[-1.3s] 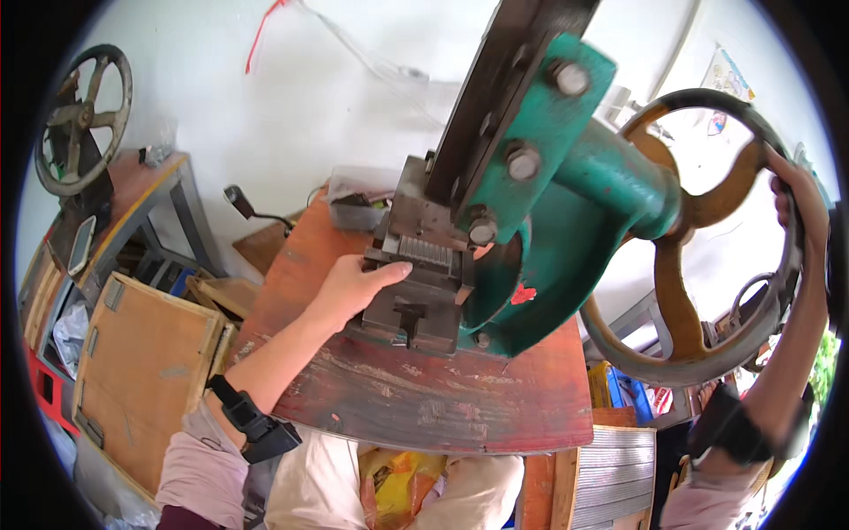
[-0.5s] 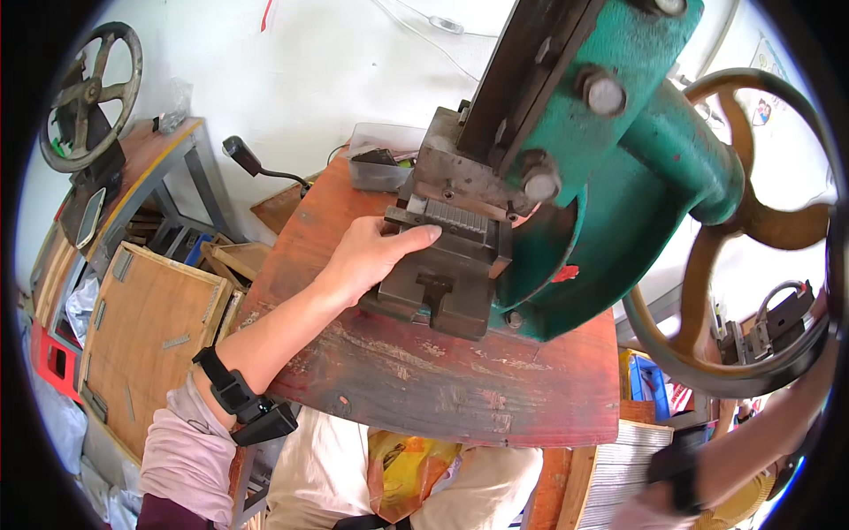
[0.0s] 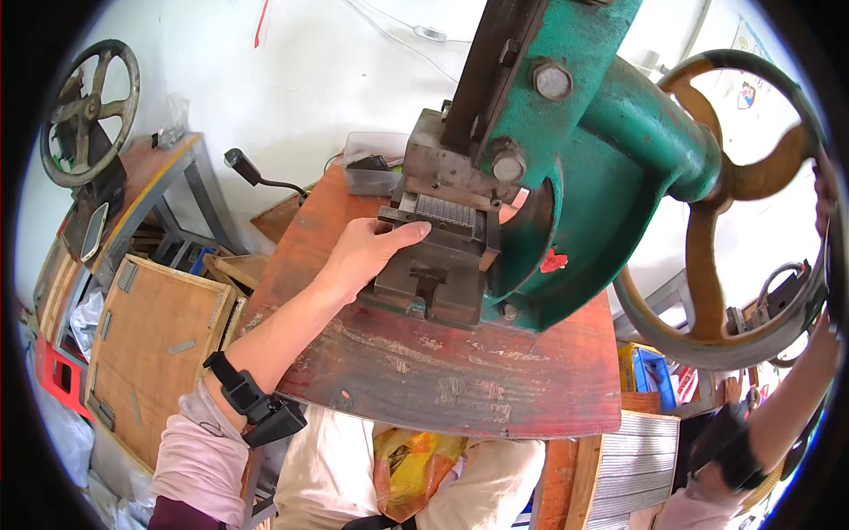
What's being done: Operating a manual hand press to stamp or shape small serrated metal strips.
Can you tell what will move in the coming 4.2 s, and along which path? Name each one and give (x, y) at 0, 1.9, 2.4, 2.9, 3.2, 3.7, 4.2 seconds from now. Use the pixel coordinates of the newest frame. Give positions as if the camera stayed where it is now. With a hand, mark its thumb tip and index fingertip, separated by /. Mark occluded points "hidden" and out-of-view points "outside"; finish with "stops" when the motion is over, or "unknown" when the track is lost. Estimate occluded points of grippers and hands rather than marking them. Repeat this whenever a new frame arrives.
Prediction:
large yellow-spoked press handwheel: (719, 199) hidden (735, 202) (659, 275) stops
flat metal bar with holes: (430, 231) (348, 345) stops
bundle of serrated metal strips: (444, 212) (460, 225) (452, 226) (354, 460) (395, 483) hidden hidden
bundle of serrated metal strips: hidden hidden hidden hidden hidden (174, 352) (196, 346)
left hand: (425, 224)/(417, 242) (455, 260)/(454, 209) (454, 259)/(460, 216) (356, 430)/(390, 436) (404, 462)/(412, 469) (216, 369)/(220, 356) (195, 352)/(193, 343)

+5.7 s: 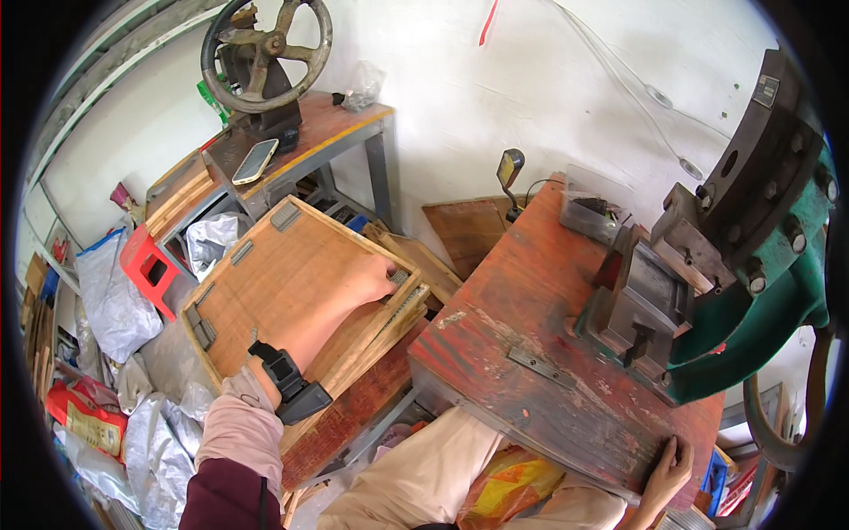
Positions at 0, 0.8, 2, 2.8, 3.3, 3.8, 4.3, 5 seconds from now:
left hand: (395, 288)/(394, 275) (315, 299)/(317, 290) (246, 263)/(242, 254) (273, 293)/(273, 282) (263, 406)/(270, 393) (269, 430)/(274, 425) (271, 434)/(272, 428) (273, 434)/(275, 421)
right hand: (677, 441)/(676, 443) (678, 437)/(680, 438) (682, 440)/(685, 445) (679, 434)/(683, 437) (679, 433)/(683, 434) (679, 432)/(683, 433) stops

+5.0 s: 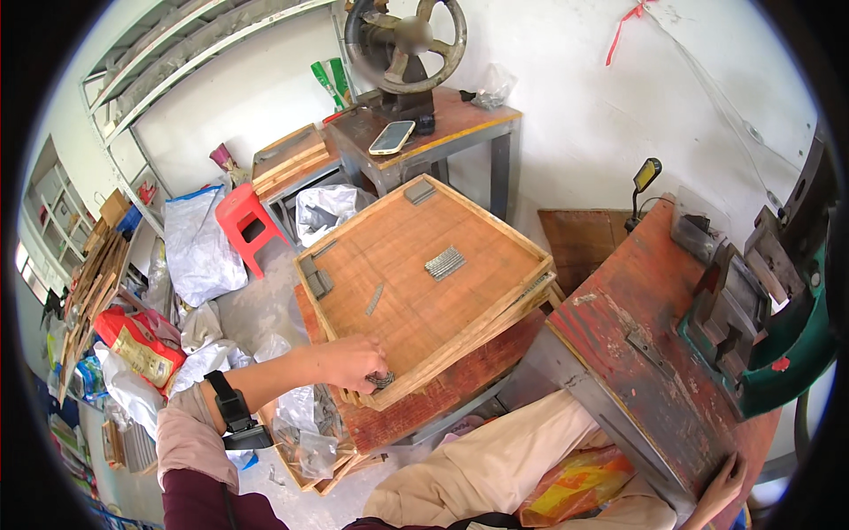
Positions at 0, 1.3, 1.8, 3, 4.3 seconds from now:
bundle of serrated metal strips: (444, 264) (444, 264) (440, 265) (448, 259) (662, 412)
small bunch of serrated metal strips: (381, 380) (397, 299) (438, 253) hidden hidden
left hand: (370, 390)/(375, 378) (390, 313)/(401, 302) (435, 260)/(436, 250) (449, 273)/(442, 252) (644, 423)/(667, 399)
right hand: (736, 457)/(739, 454) (733, 460)/(733, 463) (733, 456)/(734, 461) (733, 459)/(731, 464) (707, 425)/(695, 409)

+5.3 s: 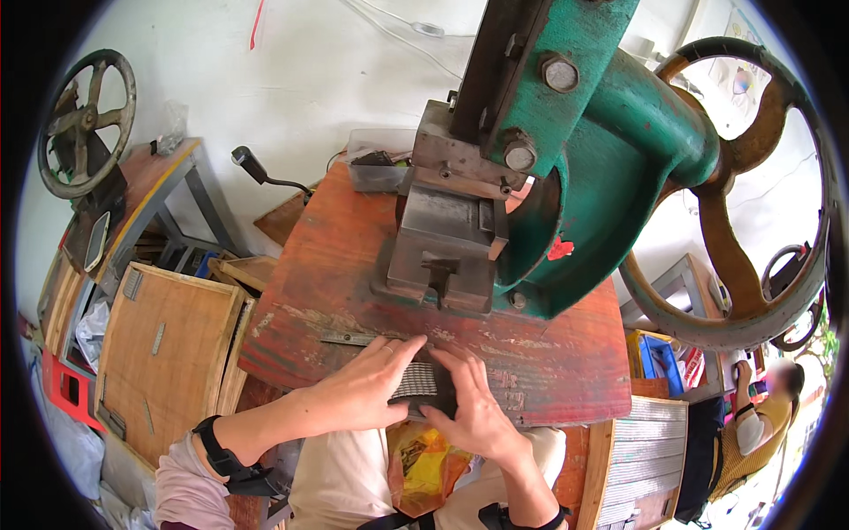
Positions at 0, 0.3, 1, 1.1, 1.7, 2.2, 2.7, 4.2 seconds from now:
flat metal bar with holes: (358, 341) (358, 341) (358, 341) (358, 341) (366, 341) (441, 218) (438, 217) (448, 219)
bundle of serrated metal strips: (414, 380) (404, 378) (446, 221) (451, 210) stops
small dark metal plate: (446, 388) (442, 384) (485, 235) (489, 223) (498, 245) (505, 265) (533, 365) hidden
left hand: (411, 406)/(422, 342) (392, 400)/(394, 337) (431, 235)/(393, 138) (437, 219)/(399, 128) (352, 350)/(353, 331) (424, 225)/(409, 201) (425, 221)/(407, 191) (434, 226)/(415, 193)
right hand: (431, 403)/(440, 347) (421, 397)/(431, 341) (455, 244)/(520, 196) (458, 225)/(509, 191) (457, 224)/(495, 194) (478, 279)/(522, 232) (528, 362)/(537, 348) unknown

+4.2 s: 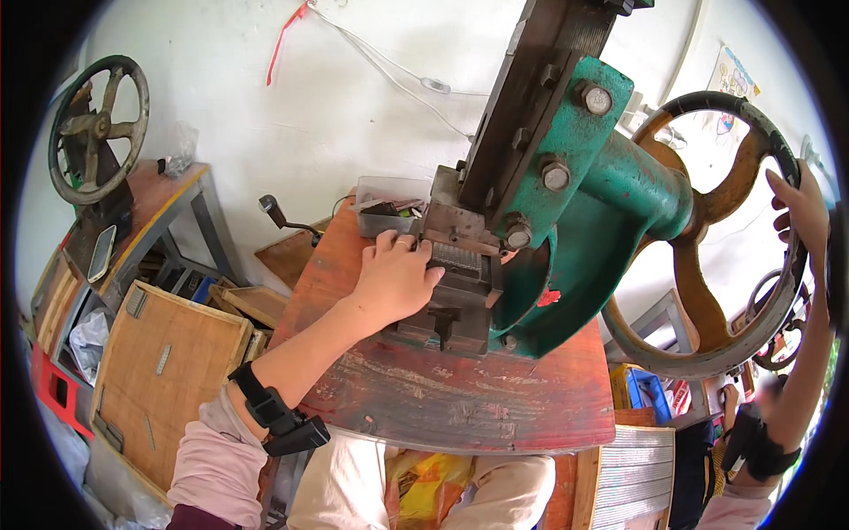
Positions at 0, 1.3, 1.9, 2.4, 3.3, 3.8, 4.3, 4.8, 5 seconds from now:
flat metal bar with holes: (448, 269) (442, 272) (443, 272) (378, 371) (386, 368) stops
bundle of serrated metal strips: (455, 257) (455, 257) (455, 257) (455, 257) (453, 268) (439, 274) (390, 425) (394, 500) (401, 496)
left hand: (436, 275)/(419, 243) (443, 269)/(416, 251) (422, 268)/(398, 235) (359, 376)/(353, 360) (456, 299)/(461, 264) (449, 302)/(447, 260) (377, 382)/(426, 388) (391, 485)/(399, 490) (393, 489)/(402, 496)
right hand: (769, 169)/(786, 167) (725, 345)/(732, 329) (764, 147)/(768, 169) (773, 164)/(776, 179) (766, 149)/(773, 173) (773, 158)/(777, 179) (763, 265)/(800, 261) (529, 398)/(547, 385) (529, 407)/(541, 399)

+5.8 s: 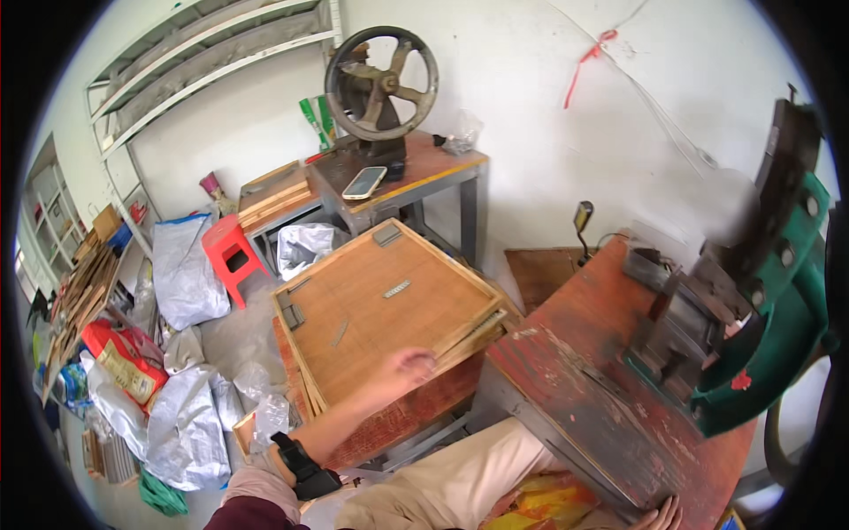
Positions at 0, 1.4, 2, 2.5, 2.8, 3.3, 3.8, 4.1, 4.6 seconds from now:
bundle of serrated metal strips: (386, 235) (387, 231) (389, 234) (398, 254) (394, 256) (554, 374) (619, 445) (628, 444) (625, 440)
small dark metal plate: hidden hidden hidden hidden hidden hidden (641, 487) (627, 460) (628, 459)
left hand: (431, 364)/(434, 356) (384, 247)/(379, 234) (387, 254)/(380, 241) (397, 273)/(391, 259) (397, 269)/(391, 262) (540, 392)/(561, 364) (592, 456)/(621, 435) (594, 455)/(633, 425) (588, 453)/(626, 411)
right hand: (660, 509)/(672, 497) (661, 518)/(676, 510) (662, 518)/(675, 509) (661, 516)/(674, 507) (660, 515)/(671, 504) (658, 512)/(669, 501) (617, 495)/(660, 471) (603, 462)/(648, 419) (604, 462)/(643, 425)

